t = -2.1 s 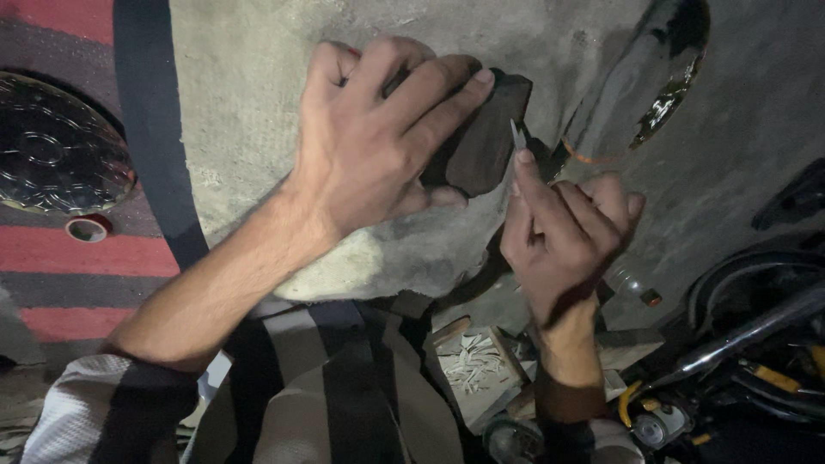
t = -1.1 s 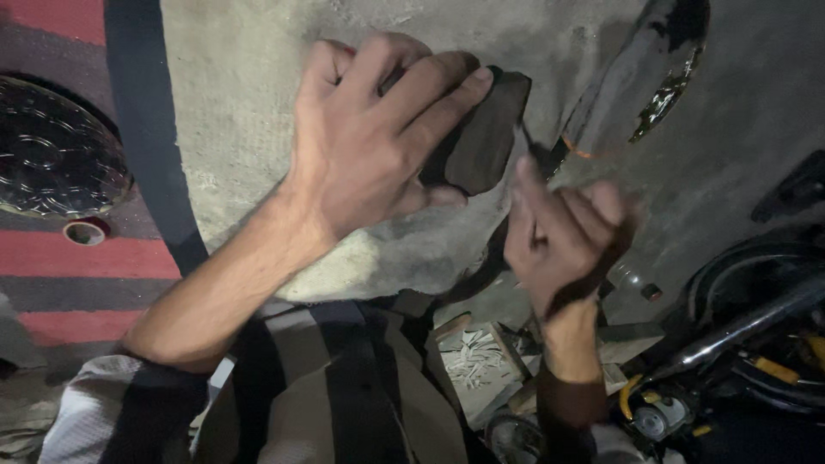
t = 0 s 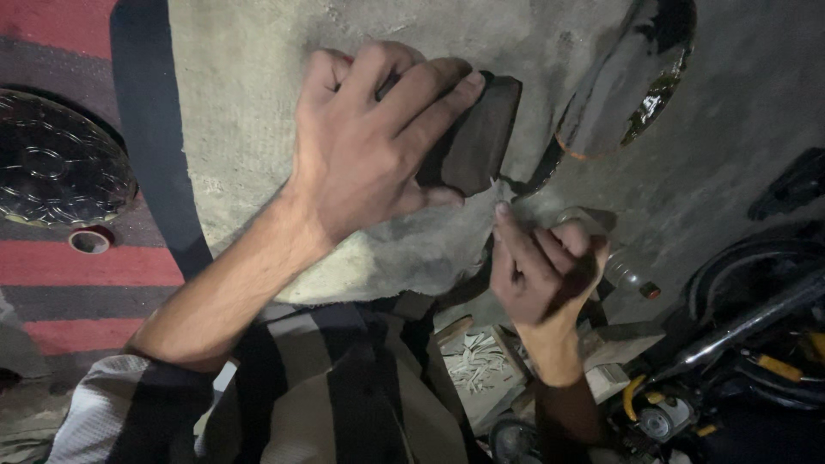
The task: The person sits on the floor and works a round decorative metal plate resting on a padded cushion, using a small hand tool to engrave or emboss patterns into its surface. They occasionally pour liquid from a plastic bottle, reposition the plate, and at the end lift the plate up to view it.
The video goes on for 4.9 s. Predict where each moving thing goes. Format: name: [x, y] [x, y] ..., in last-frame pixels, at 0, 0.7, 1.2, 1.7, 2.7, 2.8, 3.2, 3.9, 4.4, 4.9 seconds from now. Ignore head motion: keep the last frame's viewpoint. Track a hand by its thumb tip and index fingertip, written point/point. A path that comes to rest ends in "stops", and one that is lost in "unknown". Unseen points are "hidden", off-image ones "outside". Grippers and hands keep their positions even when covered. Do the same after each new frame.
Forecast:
small metal engraving chisel with wooden handle: [504, 197] [518, 138] [517, 143] [518, 144] [507, 172] [503, 198] [502, 190] [513, 153] [518, 144] [518, 141]
right hand: [500, 214]/[502, 191] [514, 188]/[518, 162] [510, 189]/[515, 165] [514, 191]/[519, 165] [502, 206]/[511, 176] [496, 220]/[503, 195] [499, 217]/[505, 192] [506, 197]/[513, 171] [510, 192]/[518, 168] [513, 190]/[521, 163]

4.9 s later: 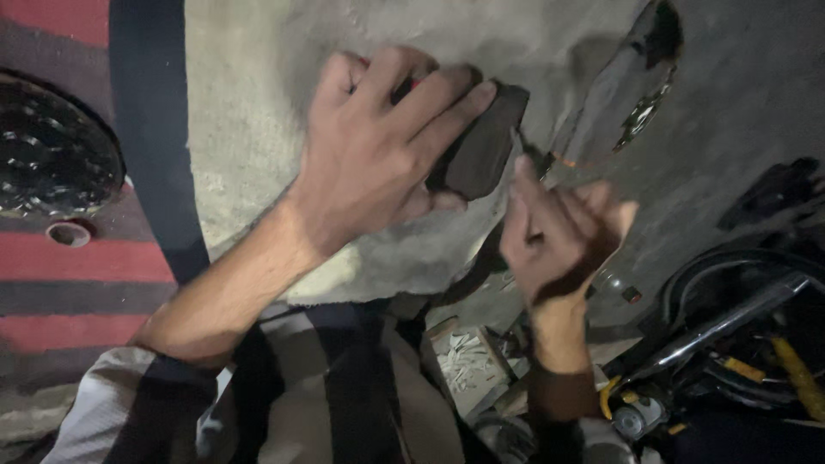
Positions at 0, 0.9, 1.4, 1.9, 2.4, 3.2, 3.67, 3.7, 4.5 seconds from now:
small metal engraving chisel with wooden handle: [520, 150] [511, 173] [514, 164] [518, 156] [521, 150] [506, 195] [505, 197] [508, 191] [511, 183]
right hand: [512, 197]/[522, 171] [503, 206]/[512, 187] [507, 207]/[513, 186] [511, 194]/[517, 172] [509, 196]/[521, 176] [501, 227]/[516, 202] [496, 232]/[511, 207] [499, 224]/[514, 199] [499, 213]/[514, 190]

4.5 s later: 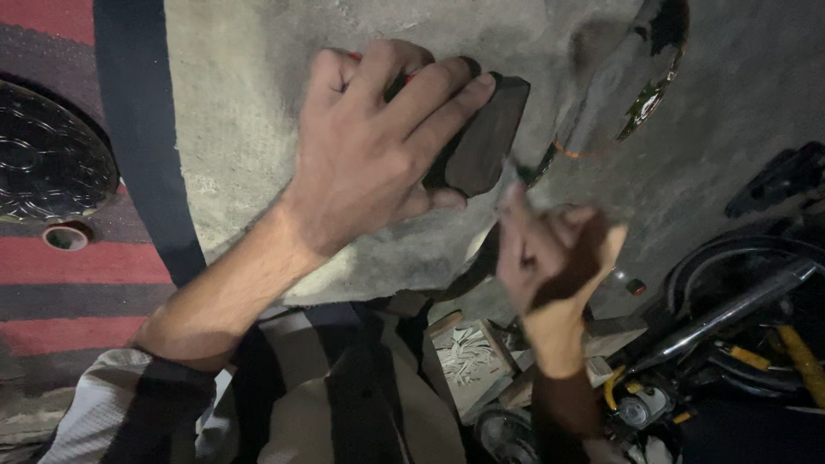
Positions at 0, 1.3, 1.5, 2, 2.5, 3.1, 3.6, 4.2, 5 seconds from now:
small metal engraving chisel with wooden handle: [512, 177] [521, 148] [511, 182] [509, 188] [506, 191] [506, 195] [506, 192] [519, 156] [506, 198]
right hand: [500, 208]/[515, 184] [512, 189]/[523, 170] [505, 211]/[530, 185] [496, 217]/[514, 191] [495, 224]/[513, 193] [500, 225]/[512, 197] [500, 221]/[508, 193] [509, 199]/[521, 173] [499, 226]/[514, 201]

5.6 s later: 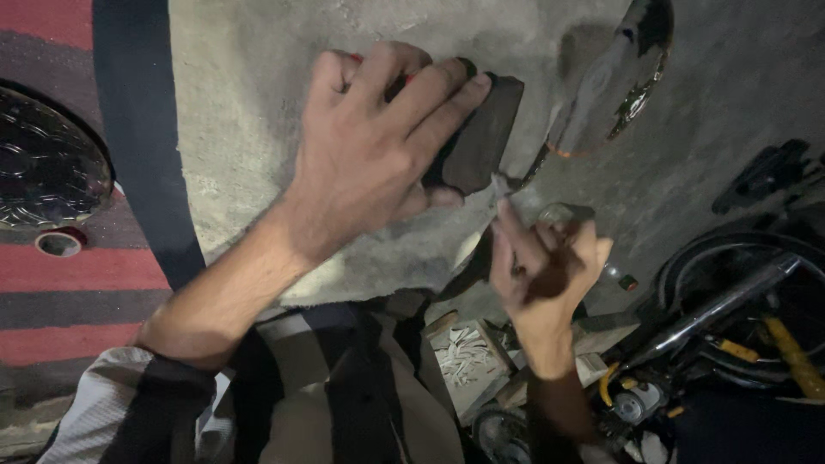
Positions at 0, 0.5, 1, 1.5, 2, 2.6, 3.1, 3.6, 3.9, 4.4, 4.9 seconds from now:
small metal engraving chisel with wooden handle: [501, 192] [502, 195] [523, 179] [504, 155] [501, 307] [494, 393] [492, 408] [476, 393] [468, 318] [487, 204] [496, 162]
left hand: [449, 204]/[479, 77] [442, 207]/[476, 82] [390, 190]/[378, 90] [240, 133]/[221, 119] [473, 331]/[481, 295] [507, 438]/[515, 423] [489, 442]/[496, 427] [480, 396]/[487, 387] [478, 319]/[487, 305] [432, 208]/[458, 88] [438, 204]/[456, 86]
right hand: [494, 220]/[506, 193] [496, 227]/[502, 200] [520, 199]/[519, 180] [492, 183]/[501, 166] [504, 317]/[497, 287] [481, 371]/[487, 347] [471, 394]/[499, 387] [474, 382]/[476, 363] [471, 305]/[474, 295] [491, 219]/[501, 210] [498, 186]/[505, 180]

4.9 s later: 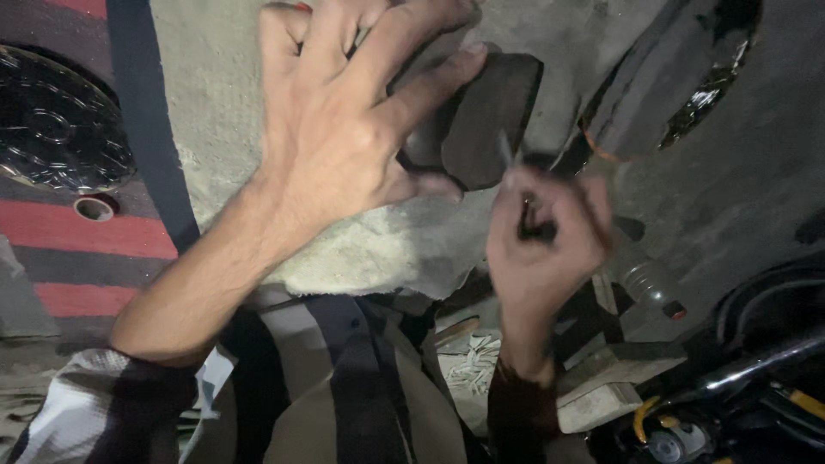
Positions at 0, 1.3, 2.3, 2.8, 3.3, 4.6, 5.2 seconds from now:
small metal engraving chisel with wooden handle: [509, 157] [524, 137] [531, 151] [532, 151] [522, 165] [536, 119] [529, 139]
right hand: [511, 186]/[517, 179] [524, 169]/[531, 160] [530, 175]/[535, 171] [531, 179]/[537, 168] [525, 180]/[531, 175] [534, 152]/[542, 149] [529, 169]/[536, 164]

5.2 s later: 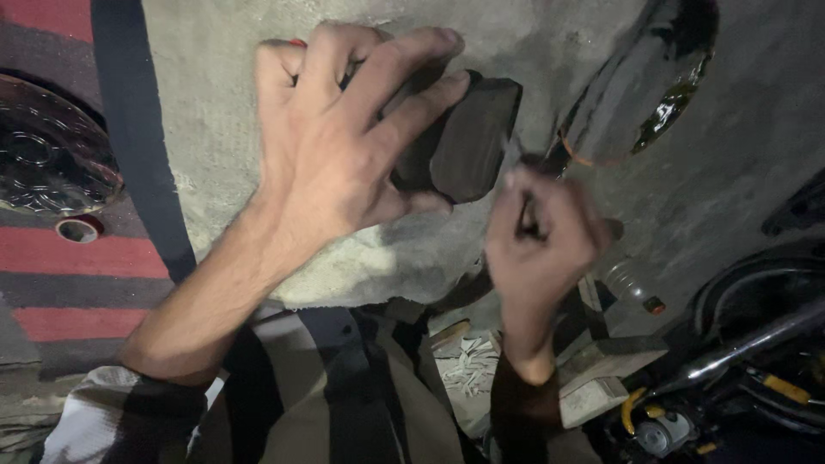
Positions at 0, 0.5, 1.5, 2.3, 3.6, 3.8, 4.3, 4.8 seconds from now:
small metal engraving chisel with wooden handle: [511, 156] [508, 164] [497, 191] [521, 144] [499, 208] [520, 140] stops
right hand: [512, 184]/[518, 180] [510, 183]/[516, 180] [503, 204]/[508, 204] [523, 176]/[527, 174] [499, 212]/[504, 213] [520, 177]/[526, 175] stops

